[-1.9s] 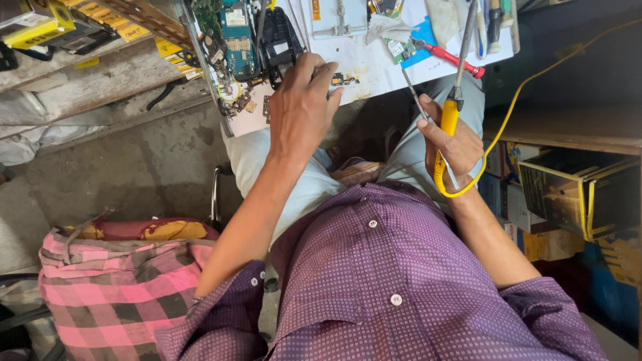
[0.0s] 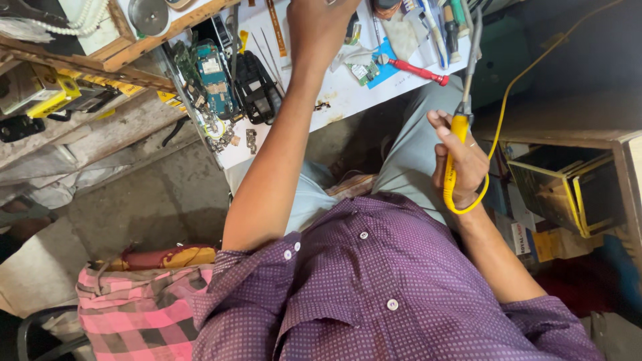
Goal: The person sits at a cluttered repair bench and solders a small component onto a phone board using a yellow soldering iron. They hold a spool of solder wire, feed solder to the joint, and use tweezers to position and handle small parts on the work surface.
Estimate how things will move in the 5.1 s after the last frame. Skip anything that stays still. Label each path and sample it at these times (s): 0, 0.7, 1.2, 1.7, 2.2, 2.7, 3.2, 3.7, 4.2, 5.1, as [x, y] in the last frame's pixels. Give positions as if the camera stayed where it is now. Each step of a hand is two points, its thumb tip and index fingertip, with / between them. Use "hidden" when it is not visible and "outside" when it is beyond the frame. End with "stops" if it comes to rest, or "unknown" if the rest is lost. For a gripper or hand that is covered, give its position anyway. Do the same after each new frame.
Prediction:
yellow soldering iron: [460, 122] [480, 114] [467, 113] [466, 115] [458, 117] [468, 115] [519, 109] [500, 104] [497, 109] [458, 119]
metal tweezers: [269, 60] [269, 60] [269, 60] [269, 60] [269, 60] [269, 60] [269, 60] [269, 60] [280, 69] [238, 136]
right hand: [442, 135]/[441, 128] [460, 146]/[477, 113] [450, 145]/[469, 112] [447, 148]/[465, 116] [440, 149]/[457, 119] [449, 122]/[474, 110] [505, 127]/[535, 105] [496, 121]/[520, 102] [493, 125]/[518, 101] [444, 114]/[461, 107]

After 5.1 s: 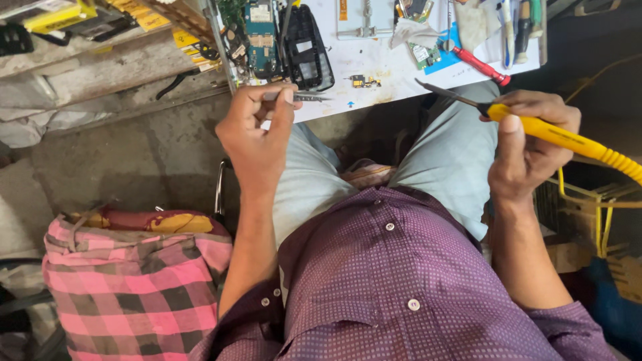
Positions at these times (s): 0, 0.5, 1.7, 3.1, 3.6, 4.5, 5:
yellow soldering iron: [522, 122] [505, 120] [462, 139] stops
metal tweezers: [293, 97] [295, 97] [320, 88] stops
left hand: [288, 92]/[283, 88] [320, 100]/[311, 94] [347, 88]/[340, 84] stops
right hand: [509, 114]/[526, 110] [482, 110]/[509, 105] [427, 122]/[446, 116] stops

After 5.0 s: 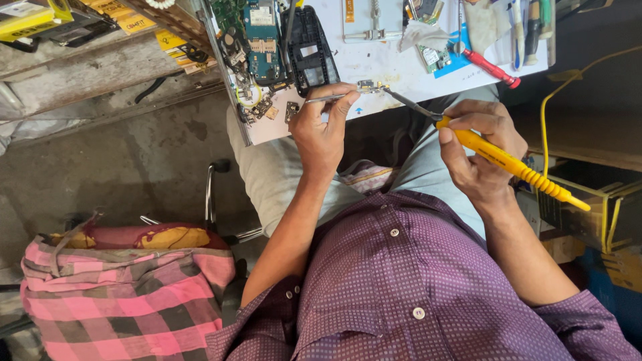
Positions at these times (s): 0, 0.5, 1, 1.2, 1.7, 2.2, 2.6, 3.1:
yellow soldering iron: [475, 141] [474, 141] [471, 141] [472, 142] [511, 136] [518, 135] [523, 139] [526, 140]
metal tweezers: [330, 97] [329, 97] [330, 98] [329, 97] [271, 69] [252, 108] hidden hidden
left hand: [353, 94]/[344, 88] [353, 94]/[346, 88] [353, 93]/[346, 88] [353, 94]/[345, 90] [260, 67]/[264, 58] [277, 103]/[266, 92] [321, 106]/[307, 84] [320, 89]/[315, 77]
right hand: [438, 126]/[458, 120] [438, 125]/[458, 120] [437, 125]/[457, 120] [438, 126]/[458, 120] [485, 121]/[509, 118] [495, 119]/[519, 118] [499, 123]/[522, 121] [504, 123]/[527, 121]

